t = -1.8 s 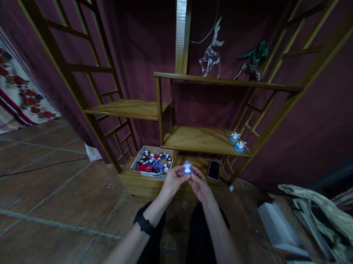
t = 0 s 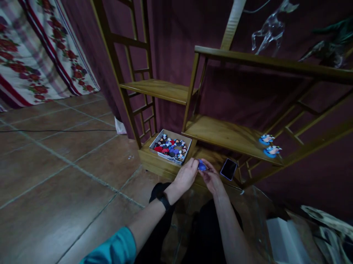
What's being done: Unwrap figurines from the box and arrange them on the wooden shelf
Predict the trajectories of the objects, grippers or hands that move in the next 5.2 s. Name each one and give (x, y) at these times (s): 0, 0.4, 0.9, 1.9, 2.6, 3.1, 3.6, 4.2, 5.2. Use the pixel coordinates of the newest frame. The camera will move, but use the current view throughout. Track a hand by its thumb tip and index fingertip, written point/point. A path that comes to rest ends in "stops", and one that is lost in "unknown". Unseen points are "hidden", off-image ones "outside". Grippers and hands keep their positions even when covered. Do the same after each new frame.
purple and white figurine: (202, 166) (198, 173) (198, 176) (223, 161) (254, 138) (256, 141) stops
left hand: (197, 170)/(201, 166) (193, 173)/(197, 170) (193, 176)/(198, 173) (223, 169)/(222, 161) (254, 148)/(253, 142) (253, 149)/(254, 144) (253, 150)/(254, 145) (256, 151)/(253, 145) (253, 149)/(249, 145)
right hand: (204, 171)/(205, 161) (200, 169)/(199, 163) (199, 171)/(199, 165) (228, 168)/(228, 161) (246, 161)/(243, 155) (237, 159)/(235, 157) (235, 159)/(233, 156) (231, 159)/(228, 156) (228, 159)/(226, 156)

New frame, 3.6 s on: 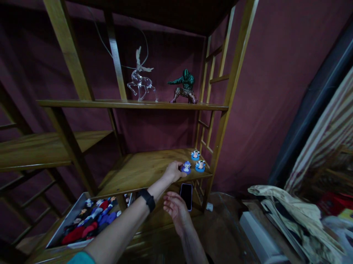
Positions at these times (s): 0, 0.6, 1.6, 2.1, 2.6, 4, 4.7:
left hand: (187, 176)/(186, 170) (189, 176)/(186, 170) (187, 175)/(184, 171) (185, 177)/(184, 167) (142, 225)/(151, 212) (43, 228)/(39, 225) (37, 226)/(36, 223)
right hand: (171, 198)/(170, 195) (168, 200)/(167, 197) (166, 202)/(164, 198) (159, 206)/(158, 202) (137, 221)/(135, 219) (99, 217)/(93, 215) (96, 207)/(97, 206)

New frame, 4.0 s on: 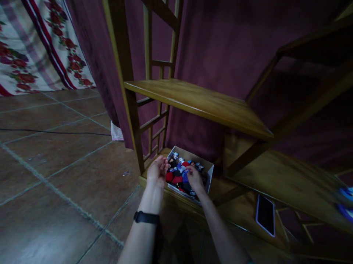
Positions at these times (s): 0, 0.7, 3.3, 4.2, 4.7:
small white and purple figurine: hidden hidden (206, 195) (204, 180) (205, 180)
round purple figurine base: hidden hidden (196, 172) (198, 177) (201, 176)
left hand: (165, 161)/(163, 157) (164, 158)/(162, 155) (200, 178)/(199, 167) (201, 186)/(204, 172) (205, 184)/(205, 174)
right hand: (190, 174)/(185, 169) (184, 162)/(182, 160) (211, 193)/(209, 192) (210, 179)/(208, 176) (210, 178)/(208, 175)

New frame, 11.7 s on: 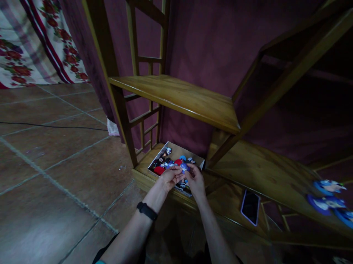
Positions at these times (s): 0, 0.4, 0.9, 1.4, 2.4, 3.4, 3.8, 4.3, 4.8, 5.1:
small white and purple figurine: (185, 167) (187, 170) (186, 166) (185, 169) (186, 170) (185, 193) (191, 230) (198, 240) (200, 236) (197, 231)
round purple figurine base: (183, 168) (187, 173) (185, 170) (184, 171) (186, 172) (184, 197) (191, 236) (197, 247) (200, 241) (197, 241)
left hand: (183, 170)/(182, 168) (186, 170)/(184, 166) (185, 168)/(185, 165) (184, 168)/(184, 163) (185, 169)/(187, 167) (183, 201)/(182, 191) (189, 239)/(190, 225) (197, 248)/(197, 234) (199, 246)/(198, 230) (195, 237)/(195, 227)
right hand: (187, 172)/(187, 165) (188, 173)/(188, 166) (189, 170)/(188, 164) (191, 170)/(190, 163) (190, 171)/(190, 166) (188, 201)/(188, 193) (196, 242)/(196, 226) (201, 257)/(201, 240) (202, 254)/(203, 238) (200, 246)/(200, 236)

